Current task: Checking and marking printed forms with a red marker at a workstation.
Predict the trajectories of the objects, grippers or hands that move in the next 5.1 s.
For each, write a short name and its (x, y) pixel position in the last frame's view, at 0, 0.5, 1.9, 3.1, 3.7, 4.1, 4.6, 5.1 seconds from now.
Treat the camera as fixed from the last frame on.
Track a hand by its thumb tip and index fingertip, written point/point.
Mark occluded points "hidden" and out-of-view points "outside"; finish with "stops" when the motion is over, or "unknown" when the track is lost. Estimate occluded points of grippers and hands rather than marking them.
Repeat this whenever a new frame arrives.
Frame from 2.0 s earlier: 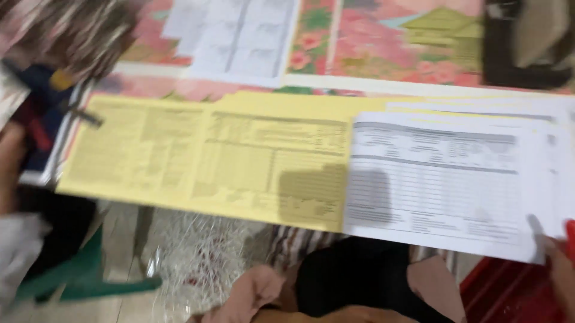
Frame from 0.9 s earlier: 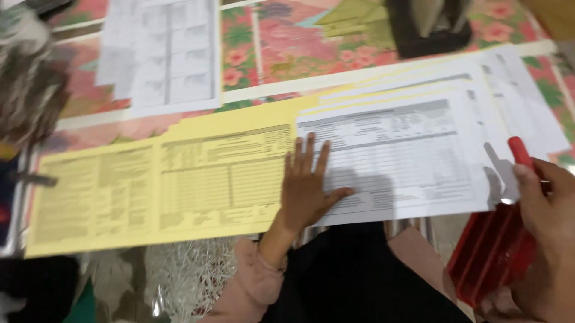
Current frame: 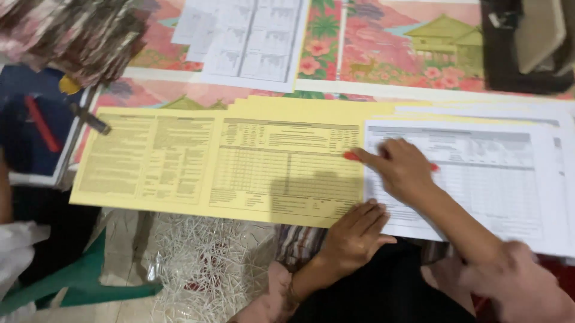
red marker: (388, 161) (415, 142) (401, 138) (396, 141) (396, 139) (396, 139) (406, 128) (260, 140)
yellow and white form set: (364, 175) (394, 163) (404, 164) (401, 165) (398, 165) (400, 166) (398, 168) (377, 164)
left hand: (392, 236)/(382, 213) (169, 187)/(159, 197) (313, 178)/(296, 138) (312, 180)/(296, 142) (298, 216)/(282, 178) (299, 215)/(283, 177) (301, 216)/(281, 178) (298, 218)/(274, 185)
right hand: (382, 152)/(353, 146) (423, 143)/(404, 135) (390, 154)/(400, 162) (390, 158)/(396, 161) (389, 159)/(401, 159) (388, 157)/(397, 157) (397, 137)/(412, 143) (250, 139)/(233, 139)

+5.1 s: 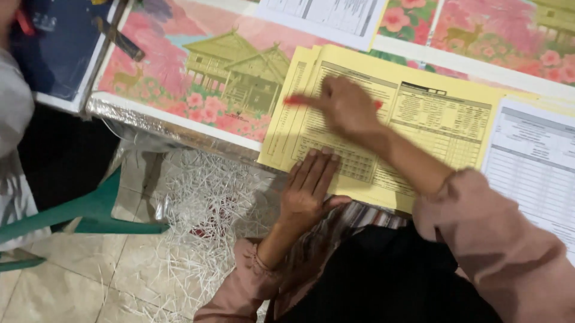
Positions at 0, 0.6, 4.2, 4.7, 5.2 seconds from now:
red marker: (331, 102) (368, 42) outside outside outside
yellow and white form set: (323, 16) (323, 16) (355, 154) (431, 169) (422, 171)
left hand: (356, 201)/(335, 160) (355, 203)/(337, 162) (396, 164)/(382, 109) (517, 223)/(521, 157) (500, 240)/(524, 179)
right hand: (319, 98)/(296, 95) (354, 54)/(358, 20) outside outside outside

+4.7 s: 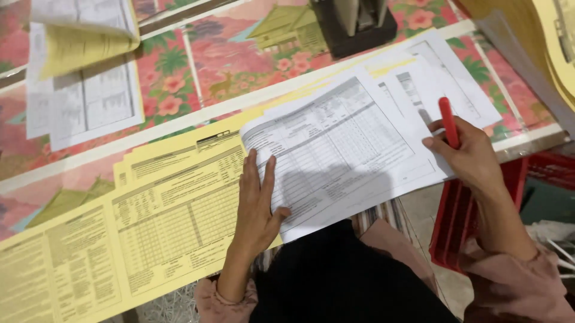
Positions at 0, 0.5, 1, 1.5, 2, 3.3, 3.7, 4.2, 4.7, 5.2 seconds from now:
red marker: (449, 124) (450, 119) (448, 119) (273, 130) (296, 160) (280, 150) (277, 149) (275, 151) (272, 157) (273, 157)
yellow and white form set: (261, 187) (264, 189) (266, 192) (266, 185) (275, 171) (286, 168) (283, 167) stops
left hand: (291, 207)/(271, 159) (321, 211)/(303, 160) (326, 229)/(316, 201) (323, 225)/(315, 206) (40, 290)/outside (192, 234)/(153, 208) (186, 224)/(148, 196) (190, 225)/(152, 198) (191, 225)/(155, 198) (211, 266)/(192, 248)
right hand: (425, 141)/(431, 133) (427, 135)/(433, 132) (430, 128)/(449, 114) (256, 135)/(247, 132) (298, 155)/(272, 161) (280, 169)/(289, 171) (279, 170)/(293, 173) (279, 171)/(289, 172) (276, 172)/(282, 166) (279, 173)/(284, 155)

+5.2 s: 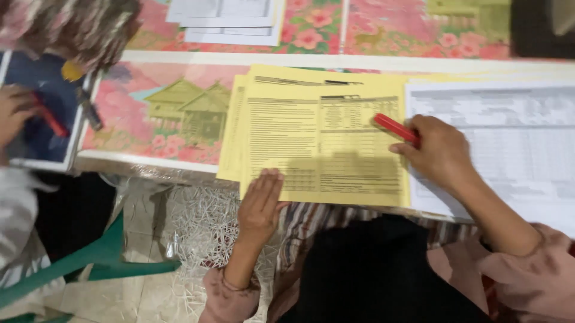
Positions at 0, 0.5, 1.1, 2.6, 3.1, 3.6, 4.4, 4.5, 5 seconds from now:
red marker: (397, 130) (269, 155) (262, 103) hidden hidden hidden outside outside outside
yellow and white form set: (407, 145) (388, 143) (372, 140) hidden hidden hidden hidden hidden hidden
yellow and white form set: (226, 13) (226, 13) (226, 13) (419, 162) (409, 161) (376, 164) (365, 157) stops
left hand: (290, 203)/(282, 179) (285, 201)/(278, 181) (283, 196)/(274, 175) (458, 265)/(471, 224) (299, 116)/(266, 93) (245, 185)/(238, 162) (428, 184)/(408, 131) (430, 182)/(409, 130) (432, 193)/(415, 139)
right hand: (396, 148)/(409, 132) (265, 169)/(235, 159) (246, 114)/(242, 90) unknown

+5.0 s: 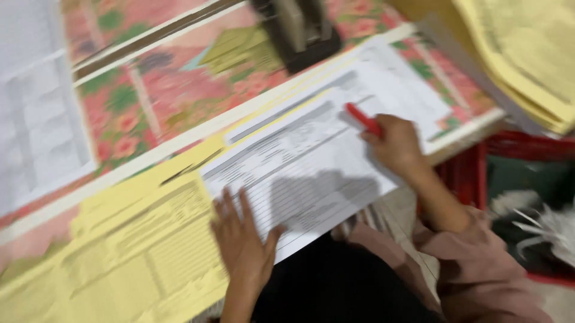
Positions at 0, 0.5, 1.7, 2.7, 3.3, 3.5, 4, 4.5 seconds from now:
red marker: (364, 120) (360, 121) (218, 174) (269, 166) (217, 195) (223, 191) (222, 193) (216, 195)
yellow and white form set: (225, 220) (227, 221) (219, 226) (183, 242) (227, 207) (232, 204) stops
left hand: (283, 225)/(239, 192) (291, 257)/(243, 215) (266, 269)/(256, 248) outside (139, 287)/(89, 271) (143, 279)/(100, 258) (152, 277)/(112, 254) (152, 277)/(116, 254)
right hand: (364, 136)/(374, 137) (364, 132)/(372, 139) (215, 182)/(181, 189) (267, 176)/(265, 163) (218, 214)/(237, 212) (228, 209)/(236, 206) (229, 207)/(233, 203) (220, 212)/(219, 193)

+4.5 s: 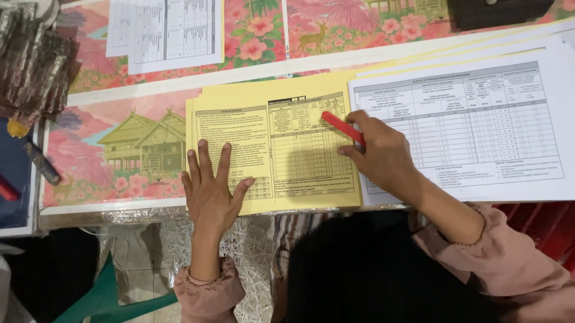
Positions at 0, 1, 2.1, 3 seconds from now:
red marker: (344, 128) (252, 178) (207, 62) (255, 82)
yellow and white form set: (356, 144) (350, 147) (341, 154) (344, 154)
yellow and white form set: (175, 31) (175, 31) (171, 20) outside
left hand: (254, 180)/(227, 146) (258, 215)/(250, 202) (241, 220)/(239, 207) (227, 209)/(215, 190)
right hand: (339, 147)/(349, 127) (233, 188)/(233, 183) (190, 72)/(205, 58) (276, 83)/(270, 79)

